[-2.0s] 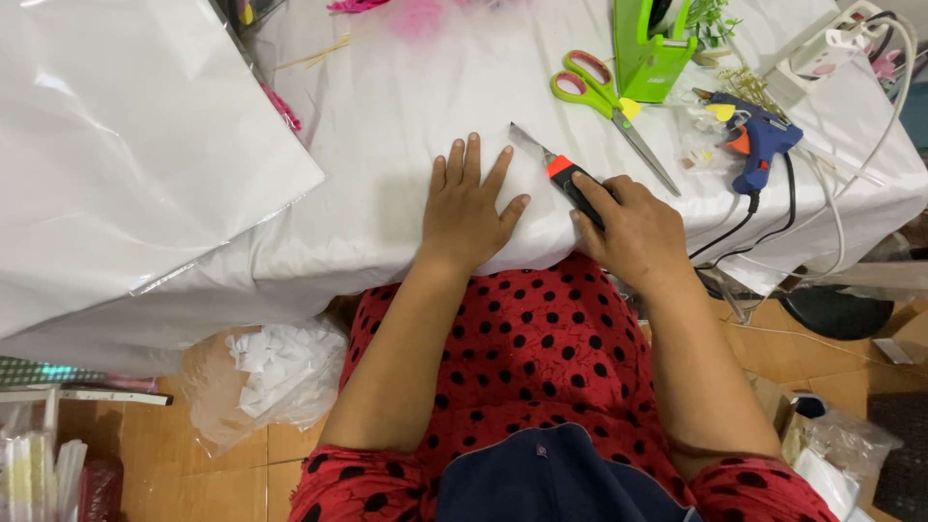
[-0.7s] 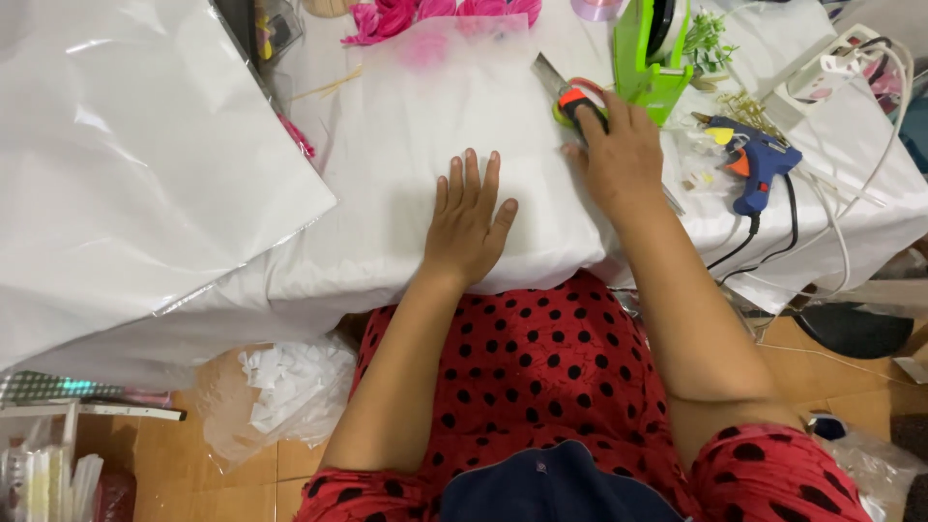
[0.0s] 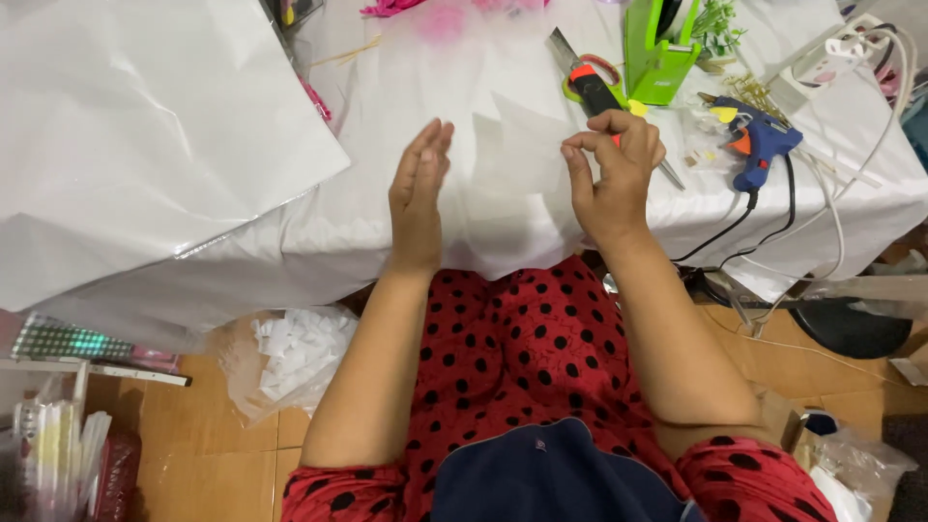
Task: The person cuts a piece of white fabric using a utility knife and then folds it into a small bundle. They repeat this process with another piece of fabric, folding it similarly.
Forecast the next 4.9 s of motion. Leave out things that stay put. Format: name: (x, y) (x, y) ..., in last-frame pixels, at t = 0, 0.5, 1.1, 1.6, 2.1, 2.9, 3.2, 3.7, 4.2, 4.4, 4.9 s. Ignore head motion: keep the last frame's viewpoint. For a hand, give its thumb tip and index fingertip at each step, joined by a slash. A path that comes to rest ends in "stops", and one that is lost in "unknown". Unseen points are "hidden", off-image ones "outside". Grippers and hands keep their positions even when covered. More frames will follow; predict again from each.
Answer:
translucent white fabric piece: (522, 181) (575, 227) (588, 274) (574, 267) (575, 271) (571, 255) (566, 247) (576, 251) (570, 244) (575, 227) (557, 239)
left hand: (427, 154)/(437, 121) (515, 243)/(502, 184) (562, 265)/(542, 245) (564, 268)/(541, 244) (563, 275)/(558, 271) (571, 272)/(560, 257) (557, 264)/(550, 260) (552, 262)/(538, 275) (502, 263)/(533, 256) (531, 321)/(539, 233) (551, 264)/(543, 259)
right hand: (568, 146)/(570, 150) (562, 250)/(554, 230) (589, 274)/(577, 254) (614, 274)/(580, 255) (600, 251)/(587, 242) (577, 266)/(577, 256) (583, 269)/(579, 258) (570, 272)/(578, 232) (591, 256)/(590, 245) (600, 236)/(596, 245) (567, 262)/(569, 254)

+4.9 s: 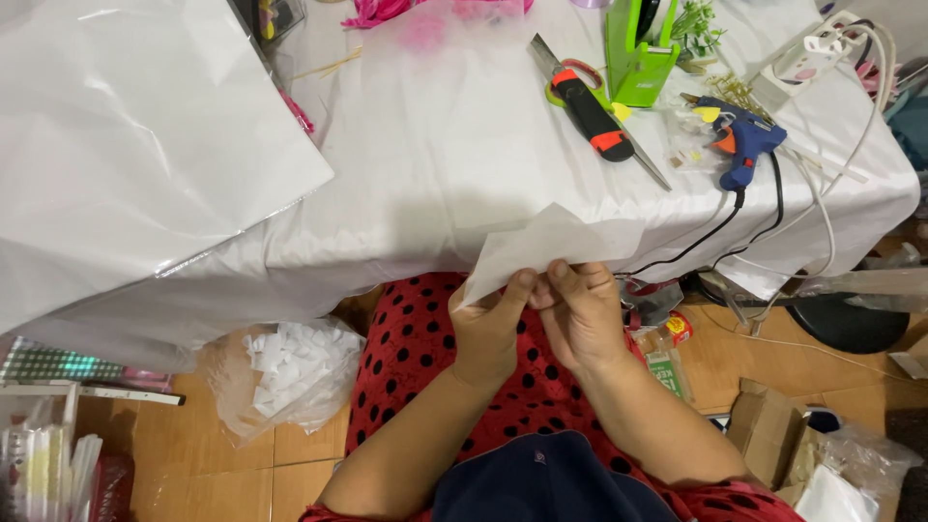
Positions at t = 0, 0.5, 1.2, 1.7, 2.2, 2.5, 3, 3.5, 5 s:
translucent white fabric piece: (541, 246) (537, 242) (532, 281) (558, 289) (544, 289) (548, 303) (563, 293) (528, 300) (542, 332)
left hand: (535, 272)/(527, 267) (541, 268)/(534, 276) (510, 272)/(529, 277) (527, 278)/(527, 273) (536, 281)/(529, 275) (539, 290)/(537, 284) (539, 288)/(539, 284) (531, 280)/(525, 266) (539, 336)/(538, 331)
right hand: (554, 268)/(555, 260) (548, 270)/(550, 254) (534, 285)/(539, 287) (553, 283)/(560, 282) (551, 283)/(541, 288) (548, 289)/(545, 272) (546, 289)/(563, 283) (541, 290)/(544, 290) (546, 333)/(554, 303)

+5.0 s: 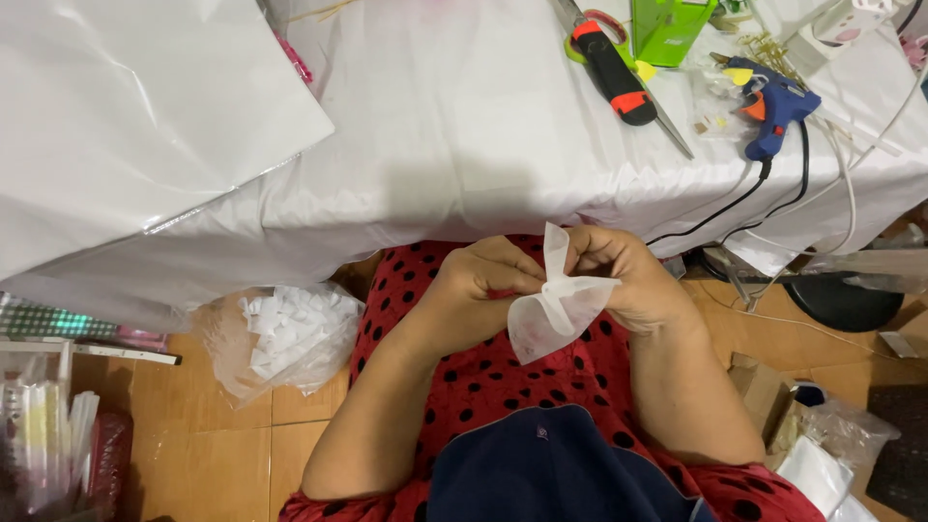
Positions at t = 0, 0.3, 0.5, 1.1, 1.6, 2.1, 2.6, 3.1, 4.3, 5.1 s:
translucent white fabric piece: (554, 300) (511, 253) (489, 208) (530, 224) (527, 239) (495, 209) (520, 228) (497, 211) (465, 202) (454, 192)
left hand: (552, 304)/(551, 298) (530, 277)/(521, 262) (526, 241)/(522, 229) (564, 252)/(556, 231) (563, 270)/(554, 238) (540, 233)/(531, 217) (553, 261)/(545, 232) (532, 239)/(527, 217) (498, 229)/(486, 197) (485, 218)/(478, 183)
right hand: (557, 301)/(566, 270) (544, 277)/(565, 250) (540, 260)/(553, 241) (559, 242)/(558, 242) (561, 260)/(565, 262) (538, 251)/(551, 236) (551, 250)/(559, 252) (533, 255)/(544, 233) (678, 33)/(675, 27) (701, 18)/(700, 43)

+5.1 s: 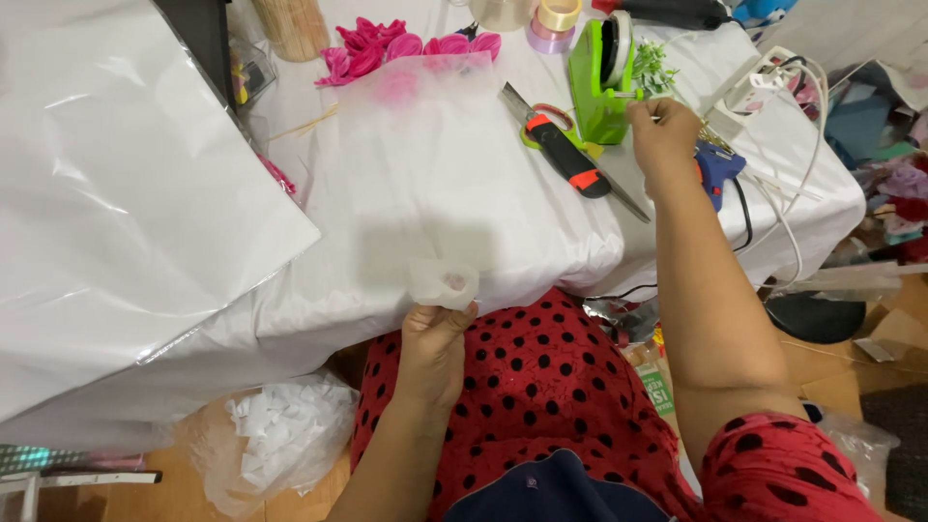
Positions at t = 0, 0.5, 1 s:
translucent white fabric piece: (442, 283) (432, 295) (410, 284)
left hand: (475, 304)/(463, 272) (467, 313)/(455, 290) (451, 305)/(445, 306)
right hand: (634, 102)/(636, 122) (619, 106)/(613, 120) (568, 204)/(547, 218)

